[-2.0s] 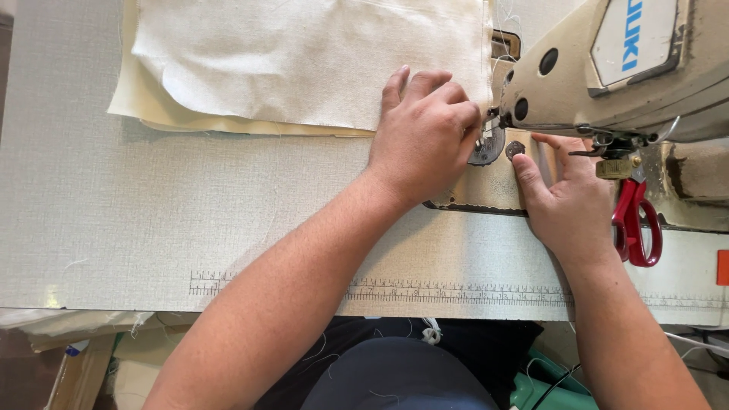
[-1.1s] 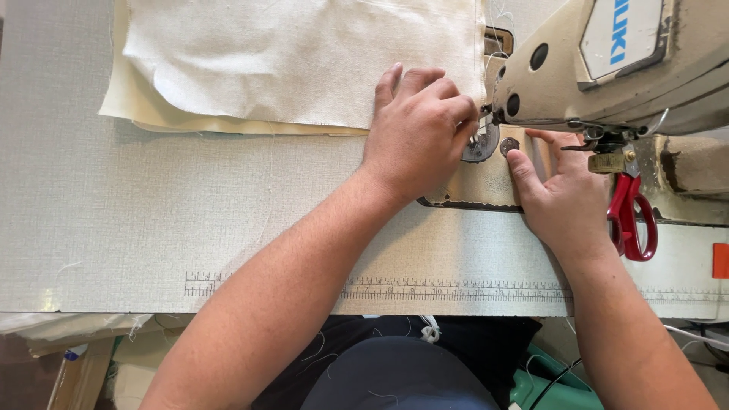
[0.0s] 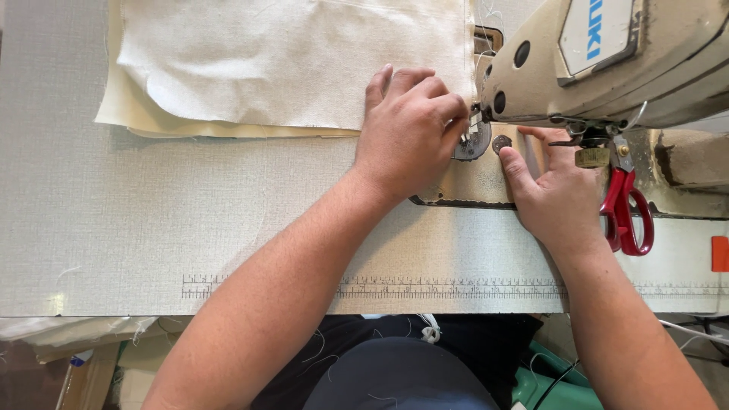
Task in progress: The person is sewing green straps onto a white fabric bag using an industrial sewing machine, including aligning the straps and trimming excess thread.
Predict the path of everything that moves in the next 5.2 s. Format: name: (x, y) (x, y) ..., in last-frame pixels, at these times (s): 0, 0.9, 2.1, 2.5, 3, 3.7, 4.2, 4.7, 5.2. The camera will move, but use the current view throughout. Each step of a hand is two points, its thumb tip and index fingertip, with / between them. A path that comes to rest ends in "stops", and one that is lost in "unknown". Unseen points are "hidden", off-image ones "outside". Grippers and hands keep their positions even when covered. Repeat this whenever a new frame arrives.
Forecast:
cream and white fabric bag with green straps: (287, 51) (300, 36) (318, 21) (308, 21) (229, 20) (279, 102) (305, 71) (308, 61) (315, 51)
left hand: (470, 120)/(461, 125) (432, 109)/(460, 83) (482, 169)/(470, 154) (461, 118)/(468, 100) (410, 100)/(396, 38) (450, 187)/(449, 117) (449, 166)/(460, 117) (460, 173)/(457, 109) (471, 169)/(460, 106)
right hand: (508, 152)/(526, 133) (701, 110)/(688, 73) (474, 218)/(486, 214) (551, 138)/(554, 151) (604, 166)/(580, 165) (466, 245)/(452, 228) (472, 153)/(476, 150) (518, 124)/(532, 154) (512, 147)/(545, 163)

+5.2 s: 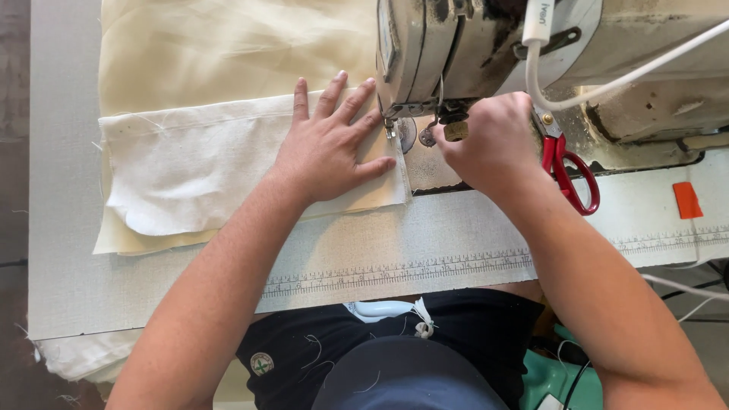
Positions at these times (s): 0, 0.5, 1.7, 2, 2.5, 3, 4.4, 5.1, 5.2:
cream and white fabric bag with green straps: (243, 93) (243, 90) (240, 43) (241, 35) (243, 23) (234, 188) (254, 245) (256, 241) (252, 239)
left hand: (395, 163)/(384, 111) (399, 173)/(385, 107) (390, 104)/(380, 51) (390, 102)/(383, 45) (353, 53)/outside (233, 185)/(188, 178) (141, 259)/(108, 248) (142, 266)/(108, 260) (138, 268)/(107, 263)
right hand: (440, 137)/(469, 145) (627, 160)/(653, 146) unknown

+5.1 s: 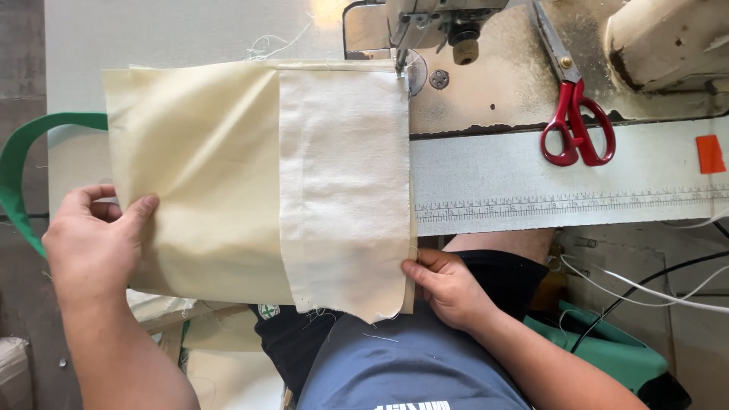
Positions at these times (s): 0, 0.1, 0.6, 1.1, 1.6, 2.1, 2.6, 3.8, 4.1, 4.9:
cream and white fabric bag with green straps: (260, 188) (256, 185) (260, 187) (257, 186) (257, 171) (271, 173) (259, 168) stops
left hand: (146, 201)/(113, 194) (142, 201)/(113, 196) (309, 128)/(293, 68) (391, 142)/(393, 96) (395, 143)/(392, 87) (384, 121)/(374, 56) (60, 293)/(106, 240) (139, 282)/(140, 264) (137, 282)/(145, 266) (143, 285)/(142, 267)
right hand: (406, 265)/(390, 258) (407, 262)/(391, 256) (401, 265)/(385, 258) (399, 265)/(385, 262) (398, 224)/(401, 186) (399, 196)/(399, 159) (433, 282)/(419, 261) (409, 276)/(393, 269) (410, 275)/(393, 266) (410, 275)/(399, 275)

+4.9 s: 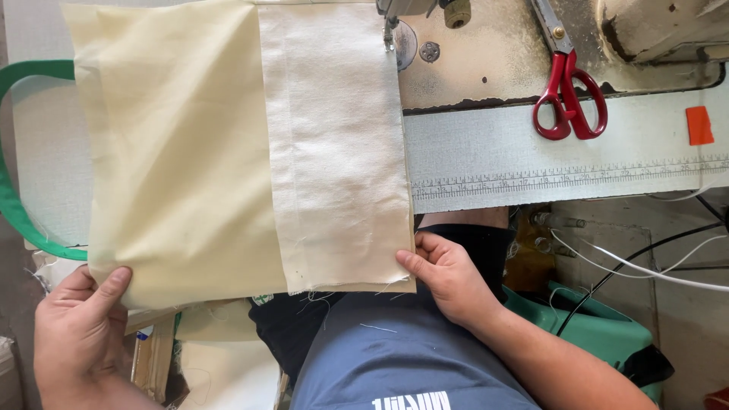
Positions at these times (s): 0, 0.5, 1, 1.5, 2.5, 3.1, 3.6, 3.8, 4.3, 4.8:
cream and white fabric bag with green straps: (241, 150) (249, 147) (245, 148) (242, 142) (234, 87) (239, 95) (238, 90) (240, 92) (233, 79) (230, 36)
left hand: (123, 273)/(122, 255) (108, 142)/(84, 105) (268, 101)/(236, 39) (392, 173)/(383, 107) (389, 93)/(378, 30) (395, 190)/(375, 194) (397, 192)/(392, 180) (386, 174)/(387, 153) (397, 195)/(388, 142) (386, 147)/(381, 86)
right hand: (400, 254)/(390, 255) (401, 252)/(411, 269) (398, 249)/(418, 269) (410, 243)/(408, 232) (389, 148)/(392, 112) (424, 208)/(408, 195) (426, 212)/(409, 199) (447, 197)/(415, 181) (432, 200)/(407, 190) (421, 151)/(396, 138)

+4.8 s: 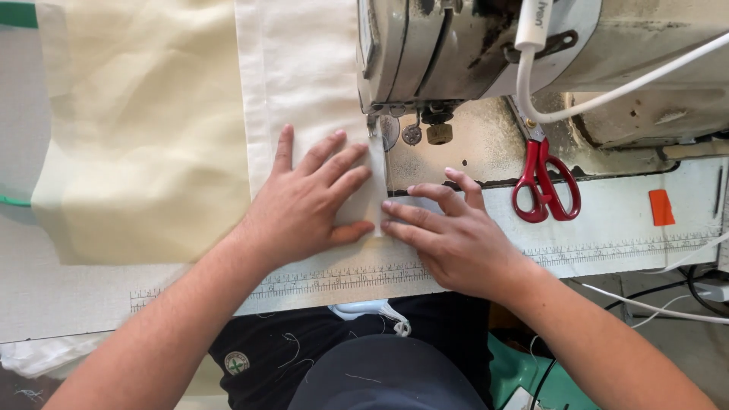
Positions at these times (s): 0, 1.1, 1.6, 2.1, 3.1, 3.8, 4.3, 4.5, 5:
cream and white fabric bag with green straps: (214, 114) (200, 52) (194, 46) (201, 49) (253, 275) (250, 275) (243, 282) (239, 271) (228, 226)
left hand: (373, 228)/(368, 168) (367, 133)/(360, 76) (363, 132)/(358, 73) (119, 73)/(85, 19) (145, 233)/(96, 186) (155, 198)/(94, 142) (380, 229)/(370, 160) (380, 240)/(372, 157) (376, 188)/(367, 102)
right hand: (408, 239)/(383, 224) (593, 204)/(575, 171) unknown

